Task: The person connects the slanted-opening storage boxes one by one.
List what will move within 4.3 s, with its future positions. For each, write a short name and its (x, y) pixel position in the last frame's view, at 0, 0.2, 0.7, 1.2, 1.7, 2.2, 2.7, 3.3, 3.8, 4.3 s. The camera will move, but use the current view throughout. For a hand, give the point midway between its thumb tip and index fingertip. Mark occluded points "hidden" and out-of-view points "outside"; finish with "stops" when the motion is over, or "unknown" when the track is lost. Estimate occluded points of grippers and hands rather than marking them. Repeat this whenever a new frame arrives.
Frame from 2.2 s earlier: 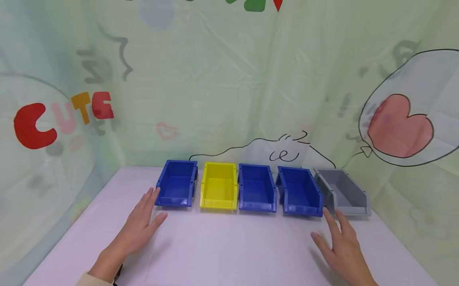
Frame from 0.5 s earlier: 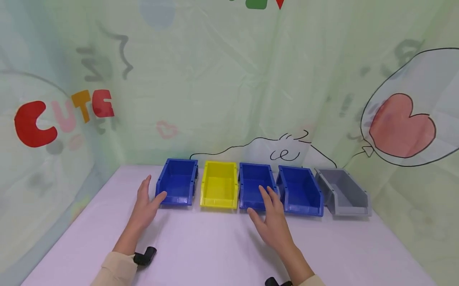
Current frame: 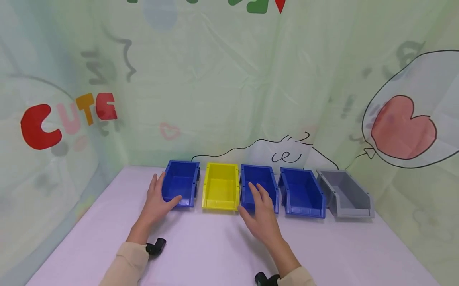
yellow storage box: (221, 188) (221, 188) (221, 188) (220, 185) (217, 187) (218, 185) (218, 176) stops
left hand: (183, 183) (187, 186) (189, 193) (189, 202) stops
right hand: (255, 194) (249, 192) (234, 192) (231, 203) (227, 204) (224, 204) (221, 196) stops

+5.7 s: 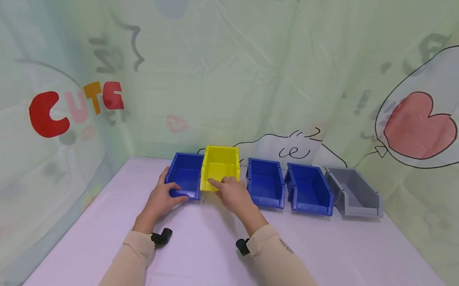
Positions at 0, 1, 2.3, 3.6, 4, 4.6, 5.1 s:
right hand: (223, 188) (222, 186) (215, 178) (215, 182) stops

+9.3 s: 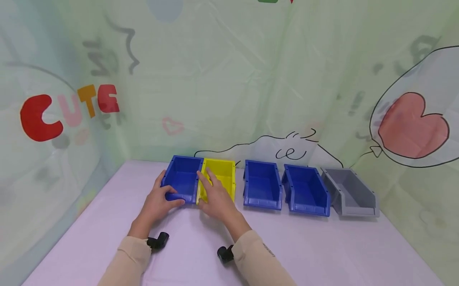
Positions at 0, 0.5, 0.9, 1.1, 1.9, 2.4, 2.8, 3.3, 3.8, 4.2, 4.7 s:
blue storage box: (263, 185) (263, 185) (263, 185) (263, 185) (263, 185) (263, 185) (262, 184) (263, 184) (263, 183) (263, 182) (260, 174)
right hand: (210, 185) (219, 180) (226, 180) (234, 179) (251, 184) (255, 192) (258, 193) (258, 192) (258, 191) (259, 190) (256, 185)

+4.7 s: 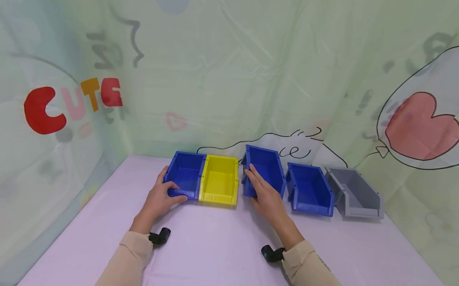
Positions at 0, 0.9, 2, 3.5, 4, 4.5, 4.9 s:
blue storage box: (263, 172) (261, 172) (260, 173) (258, 176) (257, 177) (257, 180) (257, 182)
right hand: (259, 183) (256, 182) (254, 183) (247, 186) (247, 187) (246, 190) (246, 193)

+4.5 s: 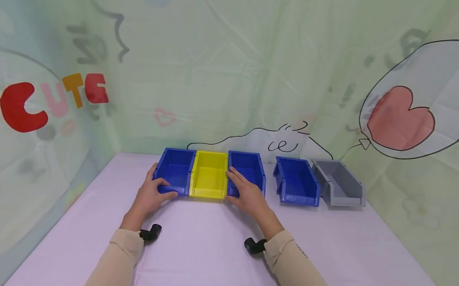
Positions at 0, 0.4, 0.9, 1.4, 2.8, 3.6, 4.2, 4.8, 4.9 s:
right hand: (236, 185) (236, 187) (235, 188) (236, 187) (248, 180) (277, 179) (288, 187) (292, 189) (292, 189)

